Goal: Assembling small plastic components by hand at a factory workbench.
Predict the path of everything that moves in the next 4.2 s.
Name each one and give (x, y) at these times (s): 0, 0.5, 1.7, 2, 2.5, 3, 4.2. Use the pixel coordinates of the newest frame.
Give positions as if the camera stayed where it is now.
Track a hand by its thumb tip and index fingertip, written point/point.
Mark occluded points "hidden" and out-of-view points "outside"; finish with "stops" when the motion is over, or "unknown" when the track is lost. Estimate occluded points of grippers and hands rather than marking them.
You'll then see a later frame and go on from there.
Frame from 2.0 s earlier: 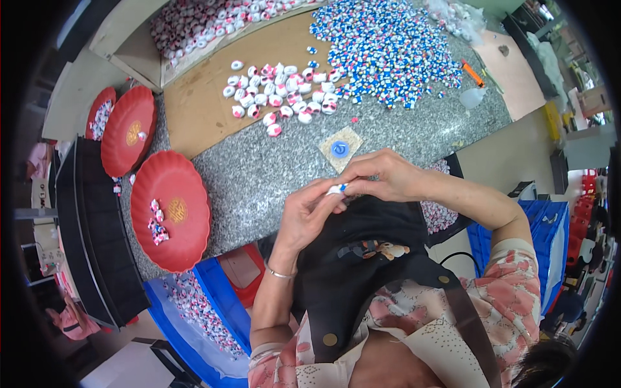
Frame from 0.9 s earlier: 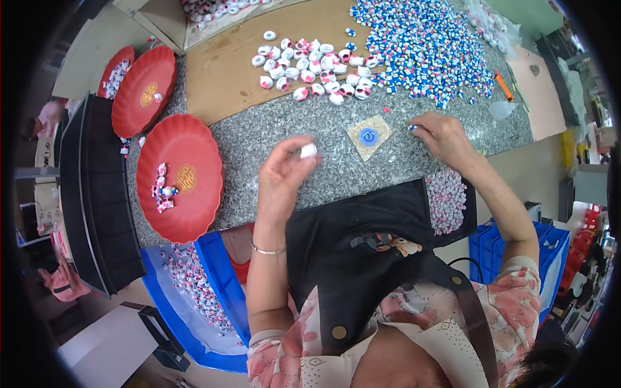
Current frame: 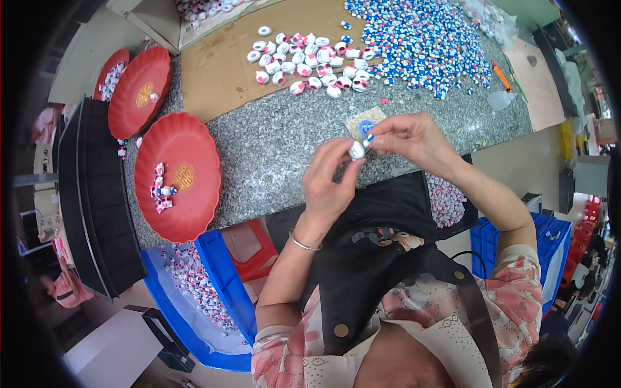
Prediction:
white and pink toy head: (356, 150) (358, 174) hidden hidden hidden hidden hidden
small blue toy body: (369, 141) (369, 173) hidden hidden hidden hidden hidden
white and pink toy head: hidden hidden (300, 137) (317, 163) (340, 147) (358, 172) (366, 165)
small blue toy body: hidden hidden (405, 121) (366, 128) (369, 126) (371, 174) (375, 159)
left hand: (357, 159)/(351, 140) (358, 177)/(369, 166) (305, 143)/(302, 127) (316, 176)/(314, 152) (348, 159)/(338, 140) (358, 172)/(367, 158) (373, 177)/(374, 151)
right hand: (375, 142)/(369, 137) (372, 177)/(370, 170) (406, 125)/(404, 118) (383, 130)/(376, 126) (376, 129)/(372, 122) (378, 178)/(375, 170) (379, 163)/(377, 161)

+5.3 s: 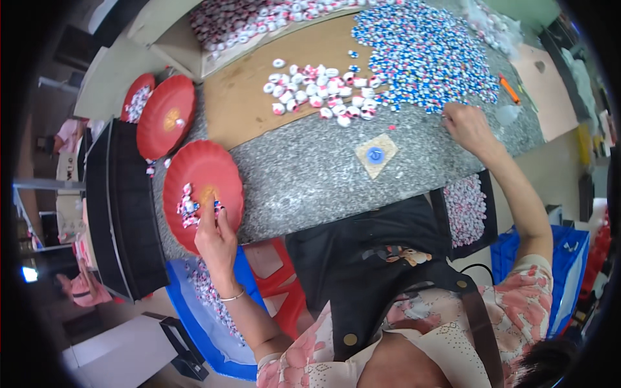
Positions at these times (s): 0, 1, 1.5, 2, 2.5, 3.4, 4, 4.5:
white and pink toy head: hidden (322, 182) (344, 173) (374, 186) (365, 184) hidden hidden hidden
small blue toy body: hidden (372, 153) (374, 152) (384, 183) (371, 182) hidden hidden hidden
white and pink toy head: hidden hidden hidden hidden hidden (343, 119) (324, 179) (319, 184)
small blue toy body: hidden hidden hidden hidden hidden hidden (416, 151) (402, 147)
left hand: (221, 211)/(211, 196) (318, 190)/(321, 166) (354, 183)/(347, 161) (373, 194)/(373, 174) (357, 188)/(368, 181) (345, 123)/(339, 114) (334, 186)/(332, 164) (331, 192)/(326, 171)
right hand: (446, 122)/(447, 117) (391, 153)/(385, 151) (382, 156)/(377, 149) (389, 185)/(382, 178) (375, 191)/(366, 181) (416, 121)/(408, 114) (421, 153)/(418, 147) (408, 150)/(404, 144)

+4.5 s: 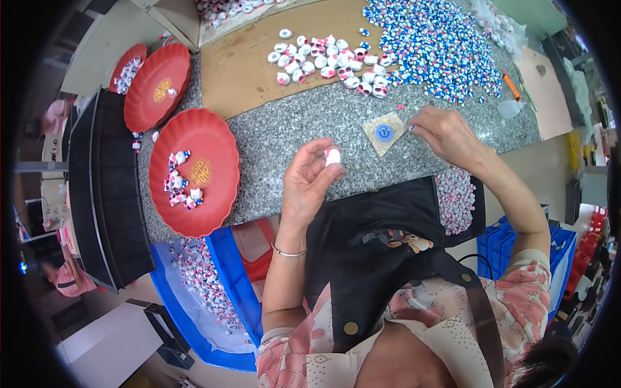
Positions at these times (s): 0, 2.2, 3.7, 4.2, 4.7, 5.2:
white and pink toy head: (333, 156) (167, 73) stops
small blue toy body: (412, 128) (384, 130) hidden hidden hidden hidden
white and pink toy head: hidden (364, 88) (362, 89) (347, 126) (347, 153) (344, 155)
small blue toy body: hidden hidden hidden (416, 113) (419, 140) (395, 136)
left hand: (338, 167)/(335, 145) (356, 163)/(350, 140) (357, 98)/(358, 90) (351, 131)/(353, 115) (350, 165)/(352, 142) (347, 167)/(342, 142)
right hand: (418, 132)/(414, 125) (399, 137)/(395, 132) (404, 94)/(397, 89) (422, 122)/(416, 111) (425, 150)/(422, 139) (402, 140)/(398, 132)

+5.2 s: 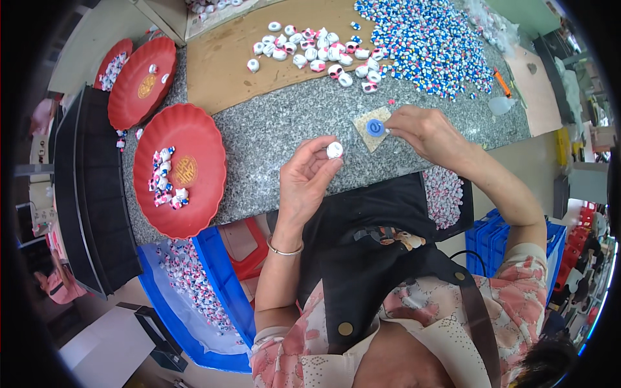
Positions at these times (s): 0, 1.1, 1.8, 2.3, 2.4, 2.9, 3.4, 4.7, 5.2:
white and pink toy head: (335, 150) (374, 151) (208, 164) hidden hidden hidden hidden hidden hidden
small blue toy body: (387, 131) (380, 143) (212, 155) hidden hidden hidden hidden hidden hidden
white and pink toy head: hidden hidden hidden hidden hidden (332, 157) (338, 148) (281, 139) (175, 199)
small blue toy body: hidden hidden hidden (409, 104) (418, 127) (406, 124) (372, 129) (285, 131) (171, 194)
left hand: (338, 163)/(333, 138) (369, 160)/(369, 137) (226, 167)/(217, 150) (339, 91)/(350, 79) (336, 92)/(347, 81) (336, 168)/(333, 145) (342, 159)/(339, 137) (278, 145)/(283, 128) (183, 175)/(169, 160)
right hand: (394, 135)/(390, 127) (385, 148)/(380, 146) (396, 80)/(393, 74) (417, 108)/(409, 101) (420, 126)/(415, 120) (411, 127)/(407, 121) (389, 131)/(380, 124) (392, 99)/(386, 89) (398, 78)/(392, 71)

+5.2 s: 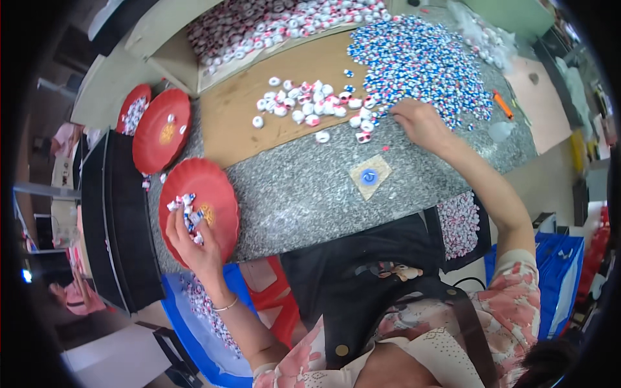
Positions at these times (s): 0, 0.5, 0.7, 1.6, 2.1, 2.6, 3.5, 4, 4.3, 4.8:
white and pink toy head: (322, 137) (326, 144) (327, 147) (335, 199) (365, 192) (360, 214) hidden hidden hidden hidden
small blue toy body: hidden hidden (413, 146) (369, 175) (372, 184) (366, 211) hidden hidden hidden hidden
white and pink toy head: (363, 137) (363, 137) (363, 137) (363, 137) (363, 137) (363, 137) (370, 143) (331, 209) (330, 206) (366, 199)
small blue toy body: hidden hidden hidden hidden hidden hidden (409, 159) (374, 173) (368, 175) (376, 189)
left hand: (202, 218)/(190, 205) (326, 136)/(324, 123) (334, 153)/(332, 137) (342, 209)/(337, 187) (367, 199)/(361, 180) (361, 216)/(371, 205) (369, 145)/(365, 134) (331, 213)/(330, 191) (338, 213)/(333, 189) (369, 204)/(366, 186)
right hand: (396, 118)/(390, 112) (406, 129)/(398, 121) (424, 152)/(411, 146) (385, 176)/(377, 171) (379, 191)/(373, 184) (373, 213)/(365, 208) (415, 165)/(413, 159) (386, 176)/(379, 169) (387, 178)/(383, 177) (382, 189)/(375, 186)

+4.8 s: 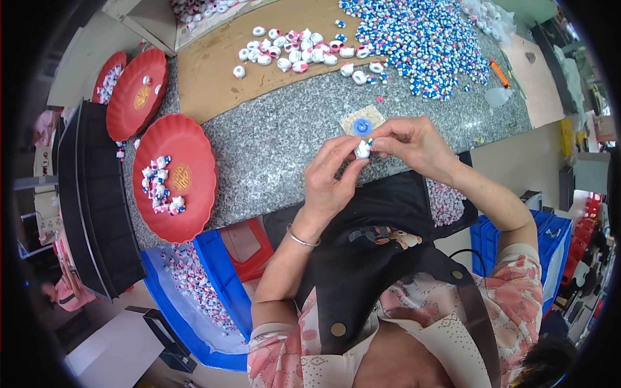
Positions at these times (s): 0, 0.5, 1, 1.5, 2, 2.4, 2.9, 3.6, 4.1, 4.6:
white and pink toy head: (362, 150) (348, 167) hidden hidden hidden hidden hidden hidden hidden hidden
small blue toy body: (370, 143) (357, 165) hidden hidden hidden hidden hidden hidden hidden hidden
white and pink toy head: hidden hidden hidden hidden (313, 148) (318, 145) (357, 146) (297, 203) (203, 191) hidden
small blue toy body: hidden hidden hidden hidden (387, 116) (361, 130) (368, 139) (303, 204) (206, 183) hidden
left hand: (362, 160)/(359, 139) (351, 170)/(360, 159) (238, 146)/(234, 130) (349, 81)/(366, 69) (320, 161)/(314, 137) (326, 158)/(317, 135) (355, 155)/(353, 133) (302, 199)/(309, 201) (209, 197)/(202, 184) (311, 114)/(307, 98)
right hand: (376, 143)/(369, 140) (363, 168)/(359, 163) (426, 100)/(417, 92) (415, 102)/(410, 94) (397, 120)/(392, 114) (383, 133)/(374, 129) (373, 140)/(366, 136) (333, 210)/(322, 205) (398, 165)/(394, 152) (387, 83)/(382, 75)

